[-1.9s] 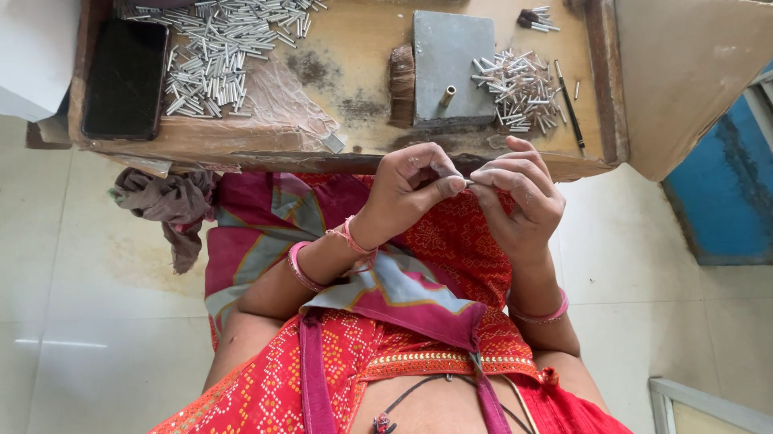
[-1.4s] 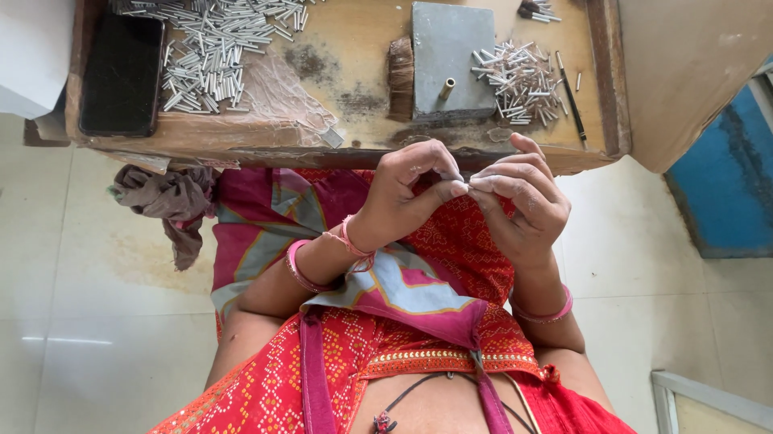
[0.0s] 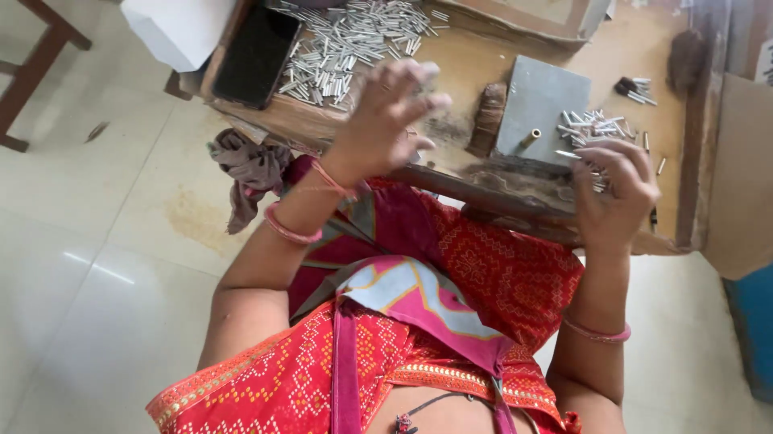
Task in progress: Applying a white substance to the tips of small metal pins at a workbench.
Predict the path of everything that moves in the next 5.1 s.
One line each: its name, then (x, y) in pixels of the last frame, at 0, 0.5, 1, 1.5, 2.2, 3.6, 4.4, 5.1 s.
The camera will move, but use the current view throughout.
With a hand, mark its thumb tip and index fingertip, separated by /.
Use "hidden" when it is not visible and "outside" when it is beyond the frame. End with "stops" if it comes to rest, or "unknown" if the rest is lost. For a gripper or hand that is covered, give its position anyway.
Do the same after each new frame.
pile of small metal pins: (350, 46) (348, 35) (335, 50) (353, 55) (355, 57) (361, 107) stops
left hand: (433, 148)/(445, 103) (395, 78)/(378, 23) (419, 17)/outside (403, 61)/(397, 27) (443, 45)/(444, 22) (499, 118)/(497, 96) (478, 87)/(492, 88) (472, 146)/(472, 136)
right hand: (580, 165)/(582, 157) (605, 139)/(607, 137) (602, 136)/(601, 135) (614, 139)/(615, 139) (617, 144)/(620, 145) (532, 134)/(535, 120) (478, 156)/(479, 145) (486, 146)/(489, 140)

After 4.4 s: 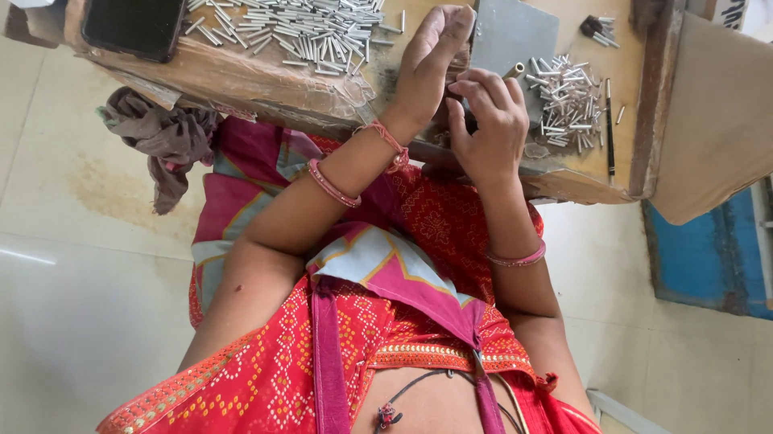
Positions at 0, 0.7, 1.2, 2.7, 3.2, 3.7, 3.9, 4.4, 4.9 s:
small metal pin: hidden hidden hidden hidden hidden (497, 156) (502, 167) (510, 183) (508, 185)
left hand: (455, 14)/(469, 15) (445, 88)/(445, 76) (469, 145)/(477, 134) (457, 141)/(453, 138) (390, 46)/(406, 36) (485, 155)/(497, 148) (492, 170)/(507, 156) (499, 197)/(514, 185) (499, 188)/(492, 181)
right hand: (454, 102)/(456, 89) (463, 89)/(467, 82) (485, 148)/(479, 142) (471, 149)/(475, 143) (487, 150)/(494, 145) (512, 158)/(508, 152) (512, 167)/(507, 164) (515, 197)/(517, 186) (525, 192)/(528, 186)

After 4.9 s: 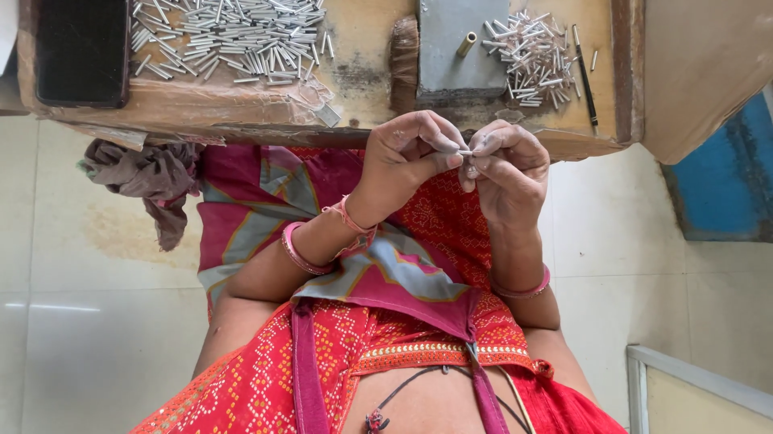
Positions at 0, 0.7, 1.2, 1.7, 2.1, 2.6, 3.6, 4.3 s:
small metal pin: (465, 153) (461, 154) (472, 165) (473, 171) (477, 183) (465, 155) hidden hidden
left hand: (457, 158)/(447, 152) (457, 162)/(446, 154) (461, 168)/(453, 164) (468, 176)/(455, 169) (471, 183)/(454, 178) (463, 162)/(450, 162) (383, 8)/outside (404, 76)/(401, 66)
right hand: (485, 157)/(485, 150) (467, 158)/(471, 151) (472, 168)/(488, 150) (474, 169)/(488, 169) (474, 181)/(488, 179) (469, 161)/(475, 155) (419, 85)/(418, 75) (420, 73)/(422, 65)

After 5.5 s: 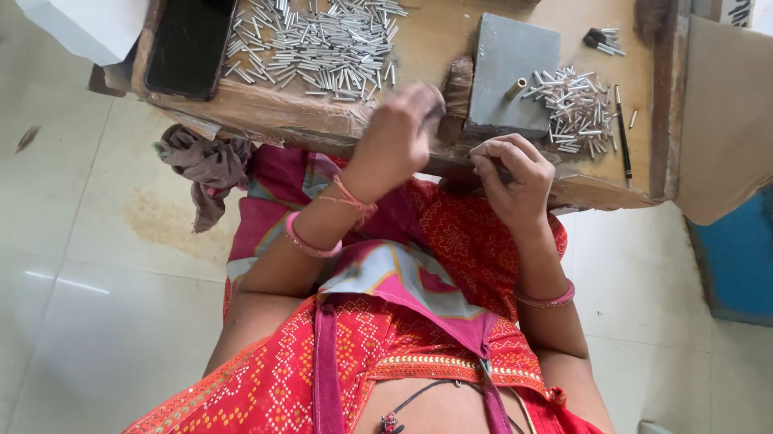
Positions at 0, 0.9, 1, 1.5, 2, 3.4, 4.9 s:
small metal pin: hidden (501, 156) (502, 161) (502, 171) (506, 179) (518, 198) hidden
left hand: (431, 123)/(439, 107) (488, 159)/(499, 147) (490, 163)/(502, 151) (492, 185)/(505, 174) (500, 181)/(486, 174) (506, 193)/(495, 199) (447, 134)/(446, 79)
right hand: (479, 155)/(479, 151) (513, 159)/(504, 157) (513, 160)/(504, 162) (514, 182)/(513, 172) (525, 181)/(526, 178) (518, 199)/(535, 192) (489, 110)/(489, 106)

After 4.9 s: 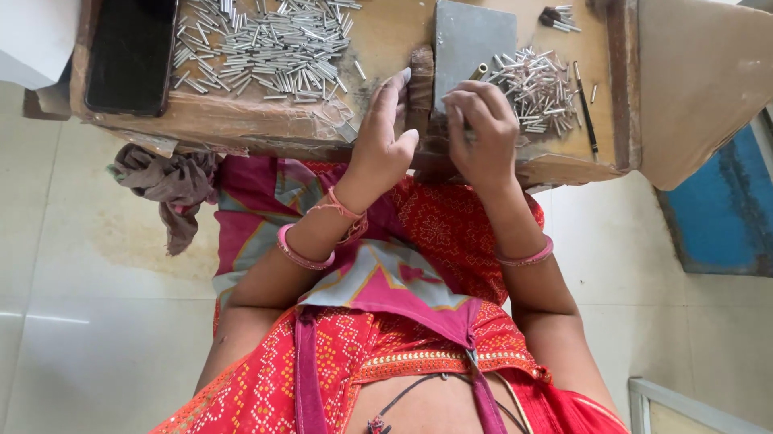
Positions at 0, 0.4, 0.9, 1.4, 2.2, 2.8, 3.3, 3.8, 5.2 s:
small metal pin: hidden hidden hidden hidden hidden (471, 143) (472, 167) (478, 174) (482, 182)
left hand: (413, 130)/(406, 73) (398, 91)/(408, 71) (413, 90)/(414, 84) (443, 133)/(447, 128) (350, 81)/(365, 68) (450, 146)/(460, 135) (464, 177)/(471, 155) (468, 179)/(466, 168) (467, 178)/(463, 178)
right hand: (451, 102)/(451, 98) (425, 97)/(427, 92) (446, 81)/(450, 75) (460, 160)/(445, 142) (449, 157)/(452, 151) (484, 145)/(478, 149) (486, 168)/(477, 158) (502, 182)/(502, 177) (488, 184)/(501, 177)

